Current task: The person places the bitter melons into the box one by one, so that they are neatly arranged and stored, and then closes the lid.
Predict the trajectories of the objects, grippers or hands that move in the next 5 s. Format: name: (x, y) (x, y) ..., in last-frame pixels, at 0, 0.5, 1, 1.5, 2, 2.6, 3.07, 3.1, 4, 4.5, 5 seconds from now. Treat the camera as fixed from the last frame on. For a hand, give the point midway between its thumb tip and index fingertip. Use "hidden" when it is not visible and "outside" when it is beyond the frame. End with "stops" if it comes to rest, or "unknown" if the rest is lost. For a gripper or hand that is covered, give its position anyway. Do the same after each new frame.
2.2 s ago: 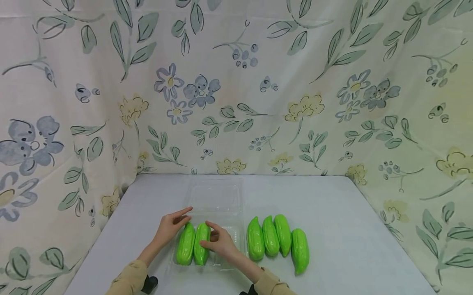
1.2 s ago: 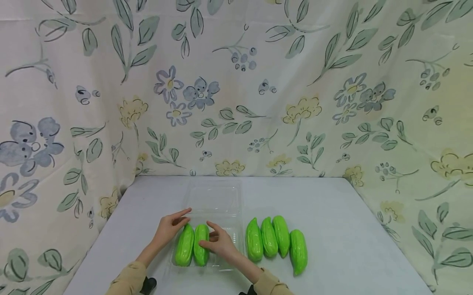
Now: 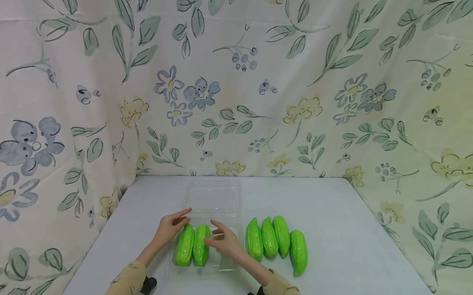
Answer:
right hand: (206, 232) (212, 227) (220, 223) (231, 219) (243, 217) (266, 213) (287, 209) (288, 209) (296, 222) (294, 234) (294, 236)

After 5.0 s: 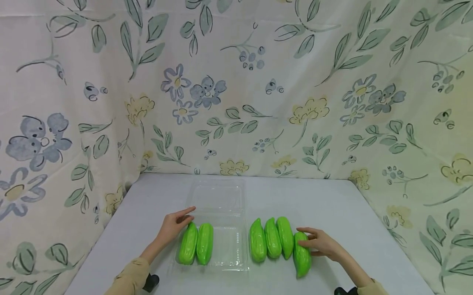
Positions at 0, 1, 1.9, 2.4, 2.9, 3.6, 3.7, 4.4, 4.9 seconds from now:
green bitter melon: (302, 254) (302, 254) (302, 251) (304, 242) (304, 233) (295, 233) (294, 232) (279, 230) (270, 228)
right hand: (298, 238) (298, 238) (300, 234) (303, 226) (304, 217) (297, 216) (295, 216) (282, 214) (272, 212)

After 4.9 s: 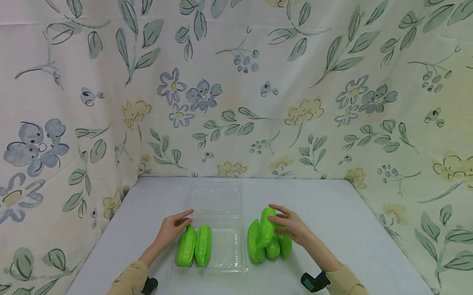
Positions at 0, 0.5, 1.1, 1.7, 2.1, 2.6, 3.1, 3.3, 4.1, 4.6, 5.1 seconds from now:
green bitter melon: (266, 228) (257, 228) (247, 229) (235, 230) (227, 231) (224, 235) (221, 239) (221, 240) (220, 244) stops
right hand: (269, 212) (260, 212) (249, 213) (238, 215) (230, 215) (225, 219) (221, 224) (221, 225) (219, 230) stops

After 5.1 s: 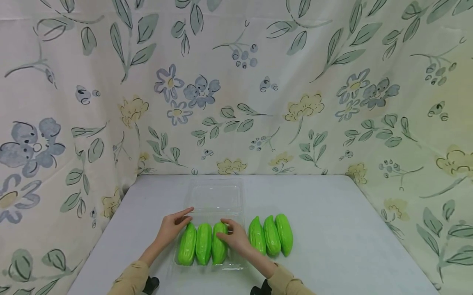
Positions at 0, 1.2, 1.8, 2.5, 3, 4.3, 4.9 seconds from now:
right hand: (217, 229) (217, 229) (218, 229) (218, 228) (218, 226) (223, 223) (234, 220)

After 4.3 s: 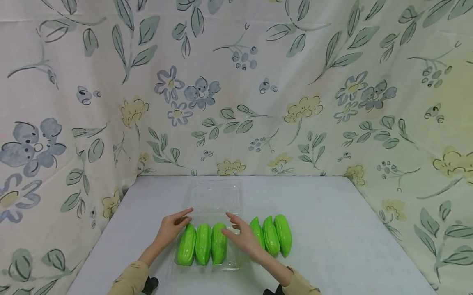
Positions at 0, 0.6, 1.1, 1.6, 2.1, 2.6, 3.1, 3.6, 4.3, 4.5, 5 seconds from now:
right hand: (223, 223) (233, 220) (243, 218) (260, 214) (281, 208) (286, 207) (284, 215) (280, 221) stops

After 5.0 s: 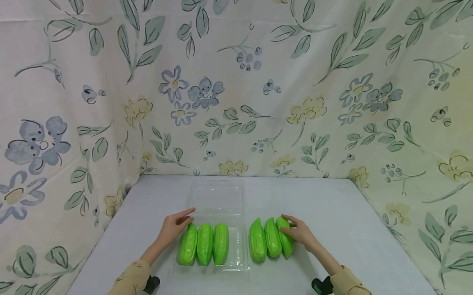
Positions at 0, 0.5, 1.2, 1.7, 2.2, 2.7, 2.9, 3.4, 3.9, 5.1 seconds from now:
green bitter melon: (285, 237) (285, 237) (285, 237) (285, 237) (286, 237) (288, 228) (289, 224) (294, 217) (294, 214) (279, 217)
right hand: (282, 224) (282, 224) (282, 225) (282, 224) (283, 225) (288, 214) (289, 211) (296, 204) (297, 202) (282, 203)

